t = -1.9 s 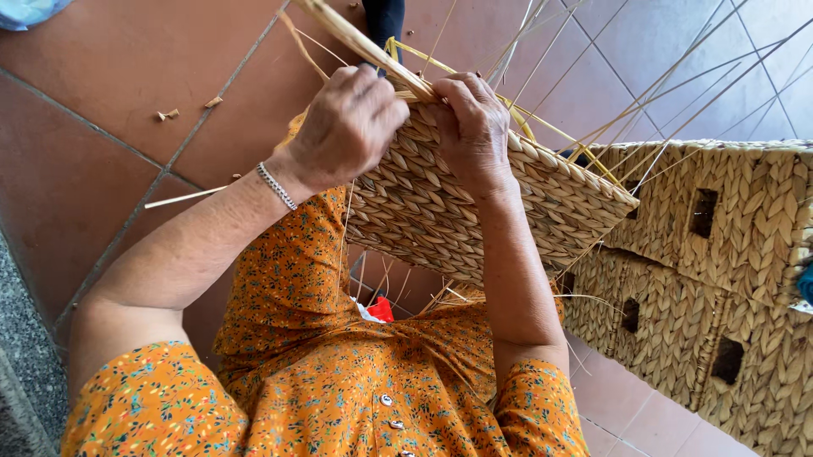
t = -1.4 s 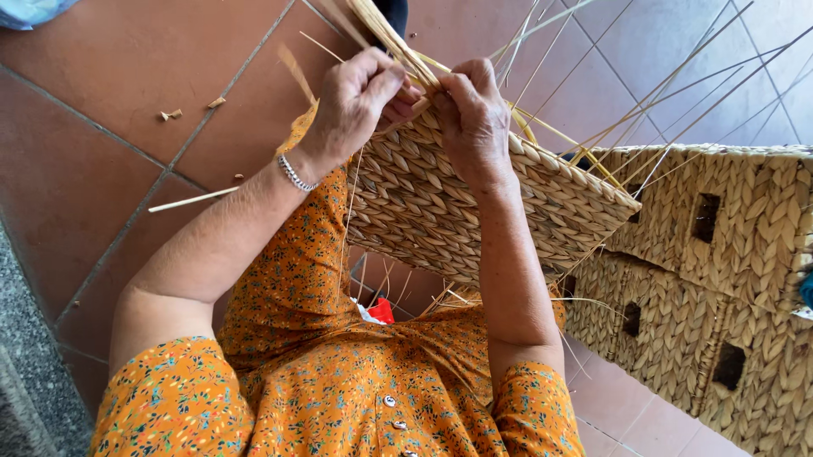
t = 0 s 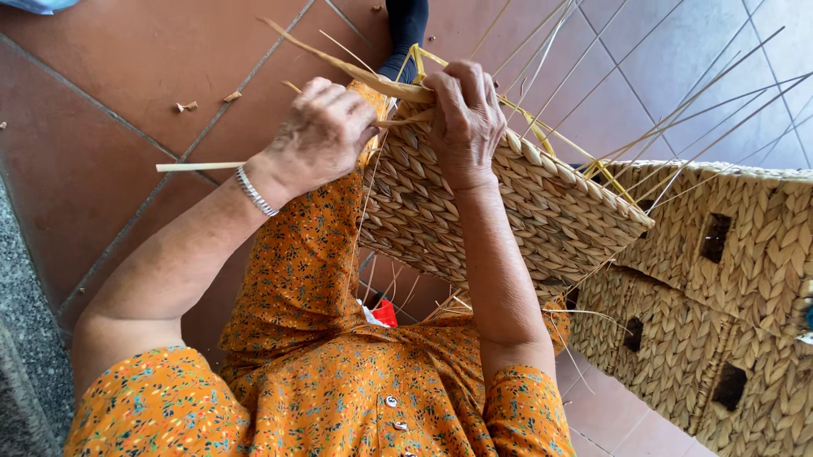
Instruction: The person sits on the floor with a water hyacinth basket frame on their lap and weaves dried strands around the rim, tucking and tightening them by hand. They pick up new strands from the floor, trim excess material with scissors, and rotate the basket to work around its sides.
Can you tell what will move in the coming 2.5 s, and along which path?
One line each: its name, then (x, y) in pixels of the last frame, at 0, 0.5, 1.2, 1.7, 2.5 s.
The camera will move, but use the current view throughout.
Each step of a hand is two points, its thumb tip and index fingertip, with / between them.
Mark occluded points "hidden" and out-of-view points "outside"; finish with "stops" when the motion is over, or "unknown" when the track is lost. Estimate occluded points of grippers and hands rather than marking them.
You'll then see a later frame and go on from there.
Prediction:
left hand: (381, 129)/(369, 120) (292, 9)/outside (399, 59)/(397, 62) (415, 70)/(414, 91) (415, 68)/(409, 84)
right hand: (432, 87)/(432, 81) (424, 101)/(423, 85) (426, 115)/(419, 86) (414, 117)/(417, 77) (434, 95)/(436, 87)

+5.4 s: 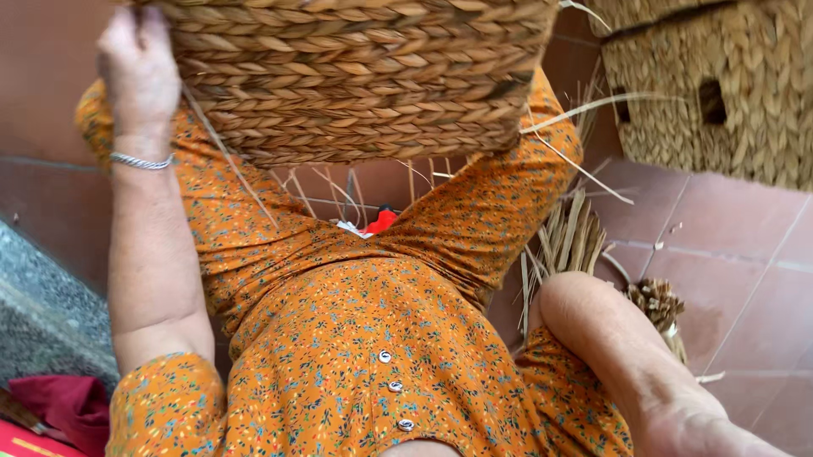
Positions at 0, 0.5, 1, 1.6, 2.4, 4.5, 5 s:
partly woven basket with yellow frame: (356, 70) (318, 64) (281, 58) (318, 52) (343, 33) (329, 33) (341, 28)
black-handled scissors: hidden (505, 247) (515, 251) (527, 255) (403, 22) (428, 1) outside

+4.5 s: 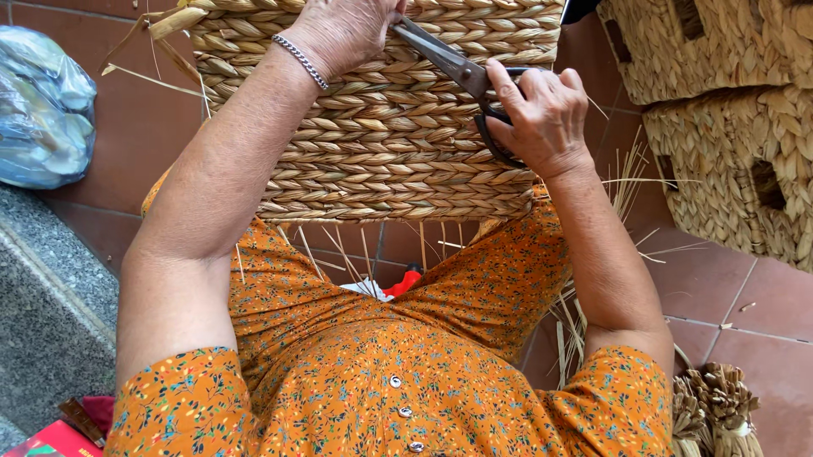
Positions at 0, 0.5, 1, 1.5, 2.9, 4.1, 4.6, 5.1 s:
partly woven basket with yellow frame: (379, 108) (389, 105) (389, 105) (395, 105) (369, 98) (399, 209) (416, 208) (395, 221)
black-handled scissors: (474, 80) (499, 78) (640, 142) (534, 151) outside (690, 233) (658, 305) (653, 455)
right hand: (483, 117)/(491, 61) (495, 114)/(522, 60) (620, 165)/(668, 138) (532, 185)/(573, 135) outside (694, 232)/(663, 219) (677, 300)/(660, 285) (647, 439)/(693, 414)

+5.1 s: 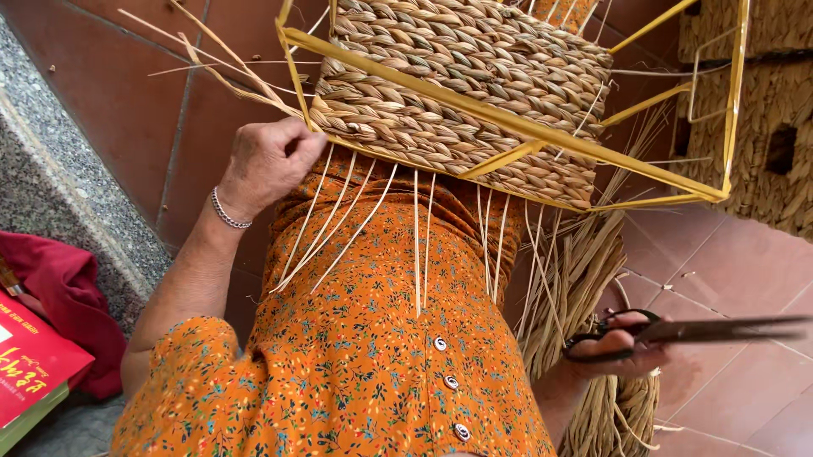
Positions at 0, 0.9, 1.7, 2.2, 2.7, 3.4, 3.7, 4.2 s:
partly woven basket with yellow frame: (455, 95) (462, 91) (460, 93) (458, 104) (455, 112) (458, 120) (455, 119) (451, 126)
black-handled scissors: (658, 331) (480, 175) (478, 179) (531, 224) (501, 207) (547, 243) (543, 267) (517, 259)
left hand: (317, 137)/(306, 144) (408, 120)/(405, 113) (396, 107)/(393, 107) (472, 143)/(472, 133) (454, 148)/(453, 144) (463, 149)/(479, 151) (465, 204)/(474, 194) (469, 187)/(474, 182)
right hand: (627, 336)/(661, 324) (482, 215)/(504, 173) (479, 213)/(498, 174) (512, 254)/(550, 214) (489, 244)/(520, 200) (517, 268)/(562, 236) (517, 296)/(561, 267) (501, 292)/(537, 255)

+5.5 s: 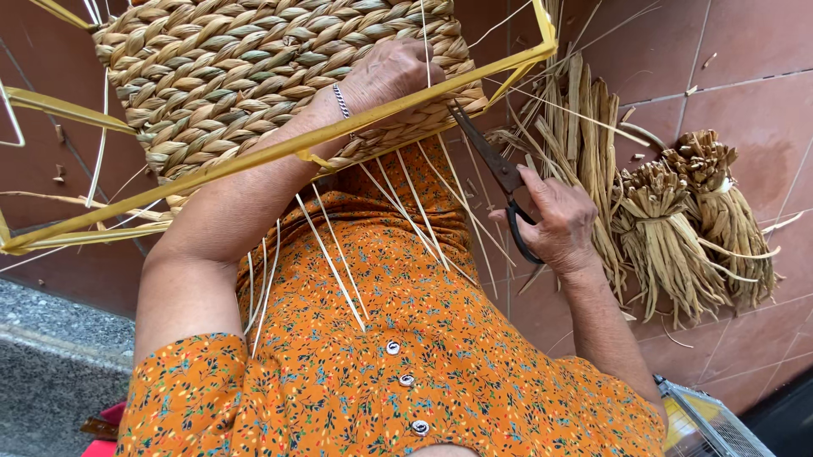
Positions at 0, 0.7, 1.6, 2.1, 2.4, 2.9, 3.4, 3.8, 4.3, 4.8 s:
partly woven basket with yellow frame: (292, 86) (295, 89) (292, 84) (290, 82) (290, 83) (289, 77) (289, 77) (289, 77) (278, 65) (266, 56)
black-handled scissors: (506, 175) (479, 151) (494, 188) (493, 183) (488, 174) (516, 207) (507, 150) hidden hidden hidden
left hand: (436, 84)/(440, 82) (386, 86)/(383, 81) (417, 92)/(416, 82) (445, 95)/(435, 95) (445, 100)/(438, 93) (426, 80)/(424, 79) (221, 161)/(217, 158) (171, 256)/(169, 252) (203, 190)/(205, 175) (205, 182)/(191, 163)
right hand: (488, 212)/(520, 165) (466, 192)/(500, 141) (503, 211)/(497, 175) (537, 188)/(473, 195) (535, 174)/(470, 190) (557, 219)/(495, 212) (484, 155)/(501, 144) (480, 124)/(485, 116) (486, 119)/(493, 101) (495, 97)/(502, 74)

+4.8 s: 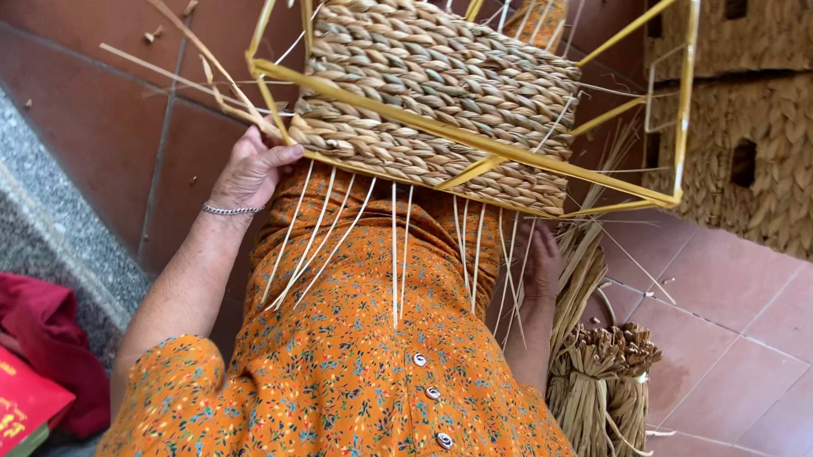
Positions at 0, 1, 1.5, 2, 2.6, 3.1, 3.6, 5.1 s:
partly woven basket with yellow frame: (434, 104) (441, 58) outside (407, 51) (410, 42) (408, 38) (398, 14) (394, 32)
left hand: (299, 147)/(292, 123) (292, 140)/(270, 115) (227, 63)/(236, 51) (246, 46)/(252, 68) (243, 1)/(245, 44) (239, 57)/(226, 56) (547, 59)/outside (479, 38)/(484, 31)
right hand: (532, 229)/(540, 216) (569, 174)/(582, 145) (555, 59)/(552, 31) (579, 64)/(568, 56) (591, 19)/(567, 34) (596, 23)/(609, 16) (553, 12)/outside (513, 31)/(522, 28)

